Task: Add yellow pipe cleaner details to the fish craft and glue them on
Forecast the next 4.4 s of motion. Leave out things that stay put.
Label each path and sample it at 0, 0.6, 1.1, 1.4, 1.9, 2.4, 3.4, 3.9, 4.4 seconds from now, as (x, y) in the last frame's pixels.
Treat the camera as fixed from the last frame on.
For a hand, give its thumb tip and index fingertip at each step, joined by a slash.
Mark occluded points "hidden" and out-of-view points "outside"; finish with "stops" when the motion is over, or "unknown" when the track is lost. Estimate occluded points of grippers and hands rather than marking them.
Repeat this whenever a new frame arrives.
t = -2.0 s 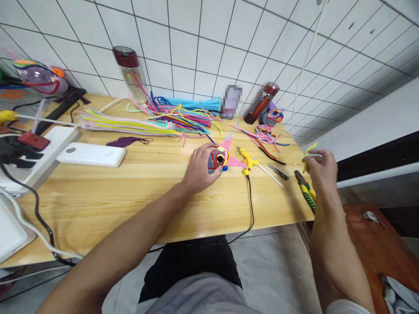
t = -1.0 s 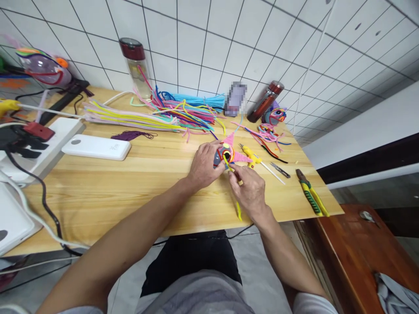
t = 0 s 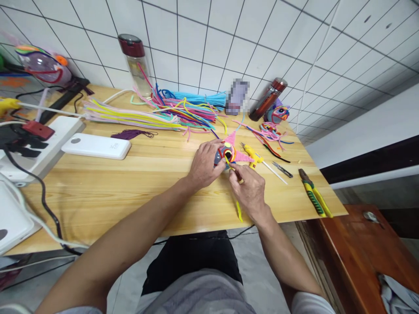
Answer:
long yellow pipe cleaner: (236, 188) (237, 189) (242, 164) (283, 170) (232, 162) (232, 161) (239, 154) stops
right hand: (233, 170)/(226, 167) (232, 170)/(226, 167) (237, 168)/(233, 170) (238, 157)/(236, 160) (234, 154)/(230, 155) stops

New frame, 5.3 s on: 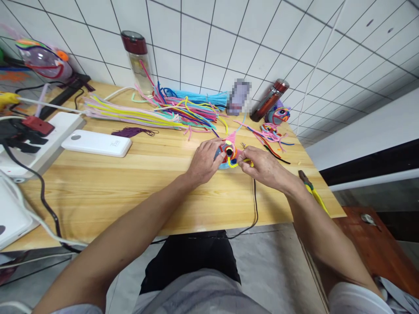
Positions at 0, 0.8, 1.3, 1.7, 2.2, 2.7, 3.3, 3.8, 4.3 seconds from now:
long yellow pipe cleaner: (247, 161) (255, 169) (261, 153) (264, 148) (305, 135) (302, 142) (305, 150) (300, 159) (292, 163)
green and yellow pliers: (312, 190) (312, 190) (312, 190) (314, 189) (338, 200) (289, 180) (287, 179) (282, 178) (282, 181)
left hand: (223, 154)/(226, 144) (245, 173)/(238, 173) (241, 166)/(235, 166) (245, 163)/(239, 163) (275, 153)/(265, 154) (276, 156)/(268, 159) (272, 163)/(269, 167) (267, 167)/(266, 171) (270, 172)/(265, 176)
right hand: (241, 162)/(239, 165) (246, 165)/(244, 168) (307, 190)/(319, 186) (308, 190)/(311, 191) (300, 203)/(285, 199) (272, 195)/(265, 196) (273, 192)/(267, 188) (272, 189)/(268, 187) (276, 191)/(274, 189)

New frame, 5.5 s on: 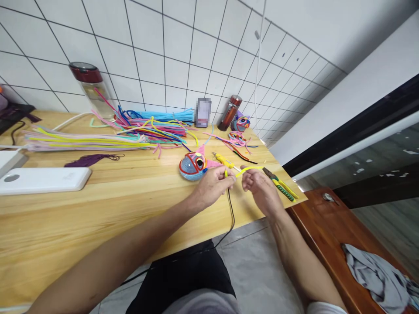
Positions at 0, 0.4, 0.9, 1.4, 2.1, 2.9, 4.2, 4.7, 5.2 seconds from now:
long yellow pipe cleaner: (249, 169) (269, 176) (270, 173) (267, 161) (258, 160) stops
short yellow pipe cleaner piece: hidden (228, 181) (236, 190) (230, 181) (238, 181) (240, 181) (236, 178) stops
left hand: (235, 180)/(232, 182) (235, 187)/(234, 190) (241, 198)/(237, 202) (238, 186)/(236, 185) (241, 178)/(234, 181) (243, 181)/(237, 188) (242, 179)/(234, 185) (244, 181)/(237, 181) (244, 182)/(236, 185)
right hand: (254, 171)/(243, 170) (239, 174)/(239, 176) (246, 181)/(247, 179) (258, 162)/(262, 163) (243, 174)/(242, 181) (242, 181)/(241, 182) (238, 180)/(239, 178) stops

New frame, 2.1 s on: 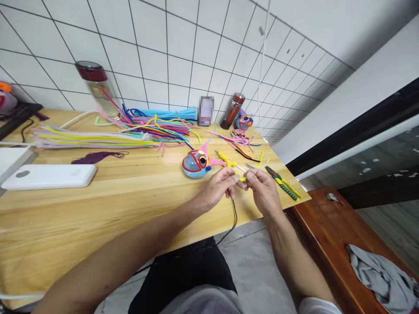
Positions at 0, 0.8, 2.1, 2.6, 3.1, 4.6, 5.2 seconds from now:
short yellow pipe cleaner piece: (241, 179) (243, 179) (238, 176) (242, 175) (241, 176) (206, 164) (205, 165)
left hand: (244, 176)/(237, 179) (246, 179)/(239, 186) (245, 177)/(237, 183) (247, 179)/(239, 179) (247, 179)/(239, 183) (199, 166)/(200, 148) (200, 167)/(202, 155)
right hand: (246, 172)/(245, 179) (244, 179)/(243, 180) (241, 178)/(242, 176) (241, 179)/(243, 174) (241, 181)/(242, 175) (210, 167)/(207, 162) (209, 167)/(205, 161)

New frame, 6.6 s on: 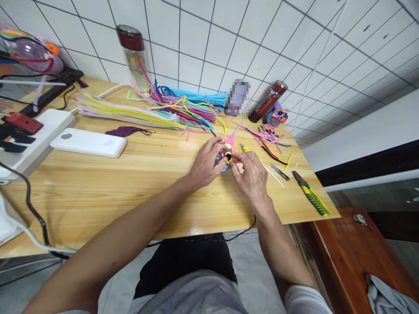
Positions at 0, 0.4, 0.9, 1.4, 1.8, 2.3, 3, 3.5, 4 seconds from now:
left hand: (224, 159)/(228, 149) (224, 158)/(227, 149) (224, 159)/(226, 148) (224, 159)/(226, 148) (225, 160)/(226, 148) (223, 161)/(226, 148) (223, 162)/(226, 148) (224, 163)/(227, 148) (234, 161)/(230, 161)
right hand: (233, 162)/(230, 156) (232, 162)/(229, 156) (232, 162)/(229, 156) (237, 163)/(233, 155) (233, 162)/(229, 155) (234, 163)/(231, 154) (237, 158)/(234, 158) (234, 158)/(233, 161) (241, 156)/(241, 161)

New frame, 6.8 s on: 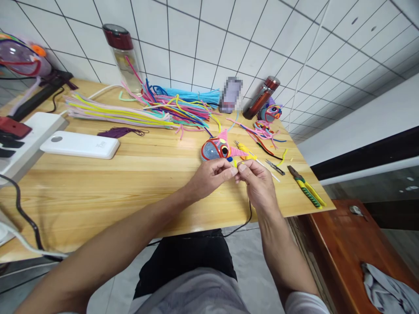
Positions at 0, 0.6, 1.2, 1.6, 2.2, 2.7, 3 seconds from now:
short yellow pipe cleaner piece: (236, 164) (237, 168) (233, 172) (233, 175) (240, 177) stops
left hand: (239, 170)/(232, 176) (238, 168)/(229, 171) (235, 169)/(231, 170) (236, 173)/(231, 172) (239, 175)/(235, 178) (241, 178)/(234, 179) (243, 179)/(235, 178)
right hand: (238, 164)/(237, 171) (231, 170)/(234, 175) (230, 172)/(231, 177) (232, 174)/(233, 176) (240, 176)/(241, 177) (238, 177)/(239, 177) (237, 177)/(239, 178)

